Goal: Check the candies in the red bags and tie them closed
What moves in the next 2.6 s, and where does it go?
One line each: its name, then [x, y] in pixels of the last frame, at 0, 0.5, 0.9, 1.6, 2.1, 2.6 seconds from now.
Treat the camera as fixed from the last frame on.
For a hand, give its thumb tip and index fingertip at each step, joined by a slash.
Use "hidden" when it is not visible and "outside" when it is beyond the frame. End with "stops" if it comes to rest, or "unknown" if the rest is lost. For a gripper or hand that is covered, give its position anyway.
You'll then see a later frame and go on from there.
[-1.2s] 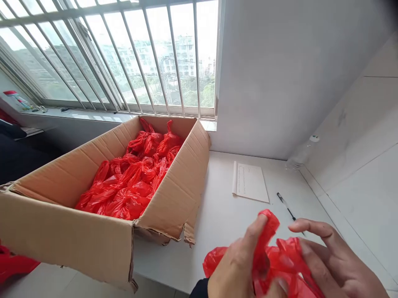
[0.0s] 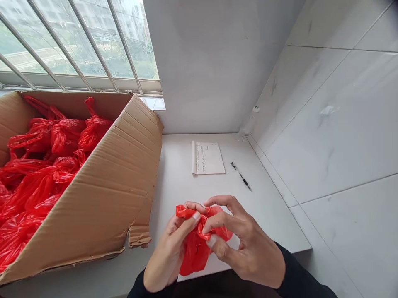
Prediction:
red plastic candy bag: [200, 238] [208, 245] [209, 239] [202, 231] stops
left hand: [201, 210]/[202, 211] [190, 231]/[207, 217] [188, 237]/[197, 214] [203, 238]/[206, 218] stops
right hand: [211, 240]/[204, 231] [206, 217]/[196, 219] [211, 212]/[212, 218] [208, 226]/[205, 221] stops

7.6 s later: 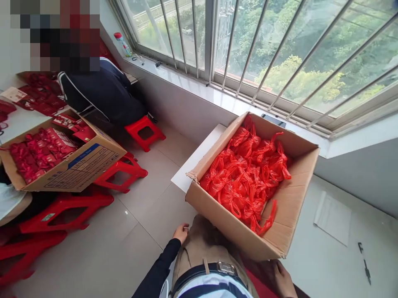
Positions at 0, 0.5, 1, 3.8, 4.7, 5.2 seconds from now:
right hand: [272, 257]/[263, 258] outside outside unknown

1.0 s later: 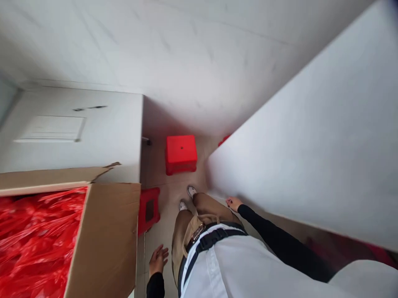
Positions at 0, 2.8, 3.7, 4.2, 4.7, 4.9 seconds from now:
red plastic candy bag: hidden [326, 120] [325, 182] [324, 270] [229, 271] [192, 229]
red plastic candy bag: hidden hidden [348, 191] [320, 245] [240, 241] [215, 206]
red plastic candy bag: hidden hidden [360, 197] [334, 250] [257, 256] [227, 226]
left hand: [170, 248]/[167, 246] [326, 124]/[322, 121] unknown

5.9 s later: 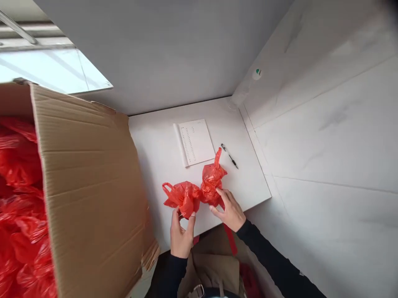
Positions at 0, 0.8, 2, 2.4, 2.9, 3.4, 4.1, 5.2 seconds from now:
red plastic candy bag: [183, 197] [192, 199] [155, 191] stops
red plastic candy bag: [213, 174] [229, 184] [227, 198] [222, 201] [222, 207] [222, 212] [232, 219] [231, 219]
red plastic candy bag: [210, 194] [212, 189] [179, 183] stops
left hand: [194, 213]/[188, 206] [208, 217]/[193, 214] [208, 204]/[203, 199] [210, 209]/[210, 208] [206, 212]/[205, 210] [201, 214]/[199, 211] [213, 227]/[212, 225] [231, 232]/[213, 221]
right hand: [215, 206]/[216, 190] [234, 196]/[232, 189] [235, 209]/[232, 203] [235, 195]/[231, 189] [242, 197]/[239, 195] [245, 196]/[242, 193] [260, 227]/[263, 229] [237, 203]/[232, 201]

